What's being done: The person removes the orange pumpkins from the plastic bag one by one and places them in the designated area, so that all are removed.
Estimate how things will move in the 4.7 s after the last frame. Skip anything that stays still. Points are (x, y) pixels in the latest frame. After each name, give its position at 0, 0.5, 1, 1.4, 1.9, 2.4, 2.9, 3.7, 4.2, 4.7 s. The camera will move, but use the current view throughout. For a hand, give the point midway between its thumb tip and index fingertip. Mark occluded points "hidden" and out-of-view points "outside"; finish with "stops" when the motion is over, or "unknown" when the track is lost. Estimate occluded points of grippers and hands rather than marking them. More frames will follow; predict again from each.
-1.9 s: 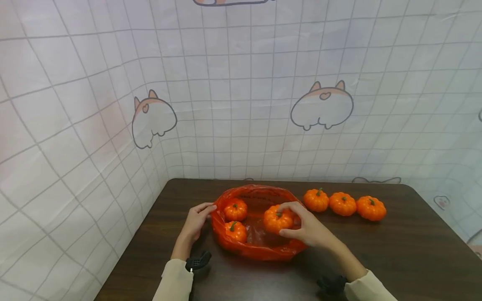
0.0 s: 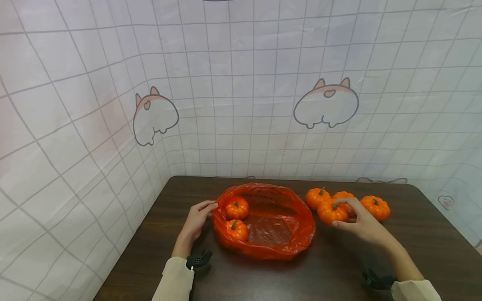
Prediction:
small orange pumpkin: (333, 212) (334, 219) stops
right hand: (328, 210) (329, 217) (329, 221) (329, 220) (329, 219) (329, 219) (329, 219) (332, 210) (313, 209) (276, 216)

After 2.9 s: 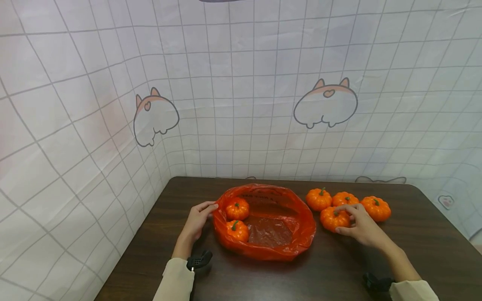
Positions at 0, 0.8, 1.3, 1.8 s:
right hand: (330, 219) (332, 210) (314, 209) (277, 216)

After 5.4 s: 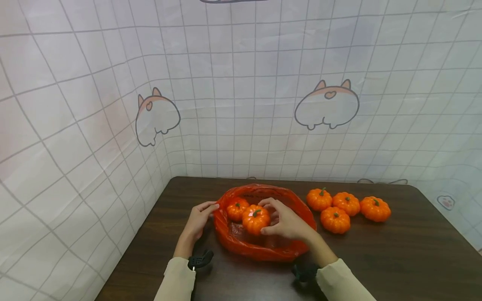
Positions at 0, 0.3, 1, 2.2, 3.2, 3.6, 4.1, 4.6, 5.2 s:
small orange pumpkin: (256, 220) (262, 219) (285, 220) (324, 214) (357, 210) (364, 212) (368, 217) (369, 223) (367, 227)
right hand: (258, 214) (264, 215) (286, 216) (326, 209) (356, 205) (363, 208) (367, 213) (368, 218) (367, 222)

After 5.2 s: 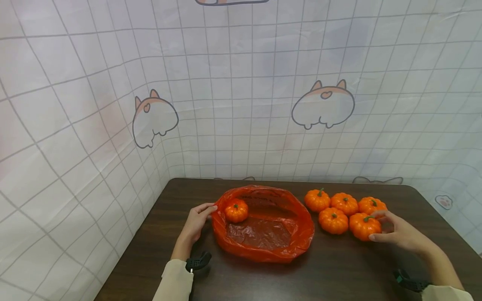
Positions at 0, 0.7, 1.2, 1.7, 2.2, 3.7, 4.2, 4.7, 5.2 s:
right hand: (365, 222) (365, 222) (366, 221) (366, 222) (365, 221) (275, 214) (250, 207) (242, 205) (238, 206)

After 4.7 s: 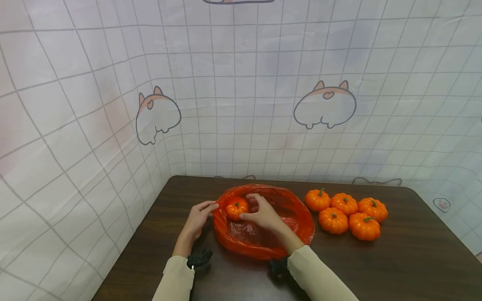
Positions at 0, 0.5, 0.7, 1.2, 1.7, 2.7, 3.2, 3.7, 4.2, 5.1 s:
small orange pumpkin: (237, 209) (238, 209) (238, 209) (241, 210) (248, 214) (281, 218) (297, 222) (313, 223) (325, 223) (342, 231)
right hand: (243, 203) (239, 204) (239, 205) (241, 206) (248, 209) (280, 214) (296, 217) (312, 218) (324, 217) (339, 226)

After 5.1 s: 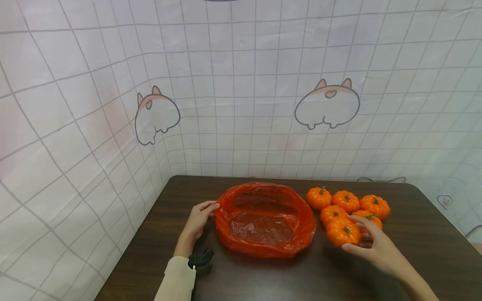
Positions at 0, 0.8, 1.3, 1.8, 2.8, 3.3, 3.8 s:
small orange pumpkin: (343, 232) (351, 240) (353, 244) stops
right hand: (340, 227) (347, 234) (348, 238) (349, 239) (349, 237) stops

